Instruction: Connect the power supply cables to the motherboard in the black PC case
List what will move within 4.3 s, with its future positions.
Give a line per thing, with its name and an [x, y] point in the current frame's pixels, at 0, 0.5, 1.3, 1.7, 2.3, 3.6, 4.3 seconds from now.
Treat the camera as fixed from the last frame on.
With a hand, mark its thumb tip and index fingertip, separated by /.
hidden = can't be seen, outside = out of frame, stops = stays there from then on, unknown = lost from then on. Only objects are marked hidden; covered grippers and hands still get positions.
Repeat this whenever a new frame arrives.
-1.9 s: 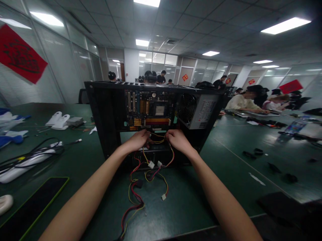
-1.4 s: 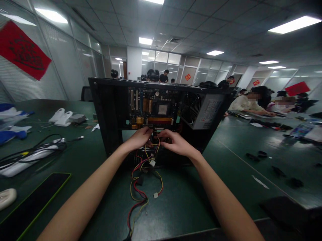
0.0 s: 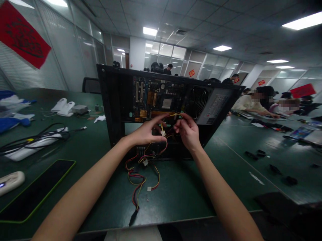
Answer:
yellow and black cable with white 4-pin plug: [163, 132] [149, 140] [149, 124] [150, 128] [153, 137] [164, 133] [165, 138]
left hand: [167, 140]/[169, 115] [161, 123]/[160, 133] [158, 120]/[156, 126] [163, 126]/[151, 134] [167, 139]/[154, 141] [166, 134]/[172, 132] [168, 139]/[173, 138]
right hand: [181, 120]/[180, 115] [158, 132]/[157, 136] [157, 132]/[159, 138] [162, 124]/[160, 129] [158, 128]/[162, 137] [164, 127]/[163, 133] [162, 124]/[165, 133]

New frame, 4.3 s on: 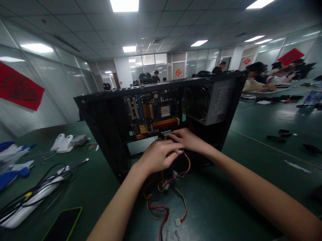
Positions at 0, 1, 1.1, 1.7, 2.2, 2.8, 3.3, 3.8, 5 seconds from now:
red, yellow and black power cable bundle: [165, 183] [166, 184] [166, 184] [165, 184] [165, 184] [165, 181] [173, 169] [170, 192] [171, 190]
yellow and black cable with white 4-pin plug: [177, 151] [178, 150] [178, 150] [177, 147] [177, 148] [171, 139] [218, 212] [208, 194] [208, 194]
left hand: [181, 153]/[187, 149] [181, 155]/[184, 152] [181, 154]/[184, 152] [179, 149]/[183, 151] [180, 151]/[178, 156] [171, 135]/[174, 150] [230, 232]/[225, 214] [189, 170]/[187, 156] [187, 175]/[200, 153]
right hand: [169, 135]/[174, 144] [168, 136]/[173, 144] [168, 137]/[172, 144] [168, 138]/[171, 145] [168, 138]/[172, 145] [181, 121]/[178, 130] [177, 124]/[174, 134] [171, 138]/[178, 147] [175, 143]/[178, 149]

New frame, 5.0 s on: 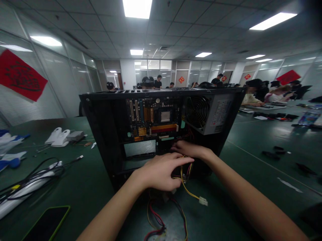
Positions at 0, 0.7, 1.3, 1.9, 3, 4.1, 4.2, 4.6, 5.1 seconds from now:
multicolored cable with black 24-pin connector: hidden [164, 132] [197, 139] [162, 135] [164, 133] [169, 130] [169, 131] [168, 131] [171, 128]
left hand: [181, 182]/[195, 161] [190, 187]/[193, 163] [163, 144]/[160, 149] [168, 141]/[166, 144] [162, 137]/[167, 142] [165, 139]/[168, 143] [165, 139]/[169, 143] [165, 139]/[169, 143] [162, 138]/[166, 141]
right hand: [172, 149]/[174, 154] [176, 115]/[170, 112] [172, 120]/[170, 123] [168, 146]/[159, 141] [161, 136]/[158, 135] [162, 131]/[161, 132] [162, 131]/[162, 133] [161, 132]/[163, 135] [164, 127]/[165, 131]

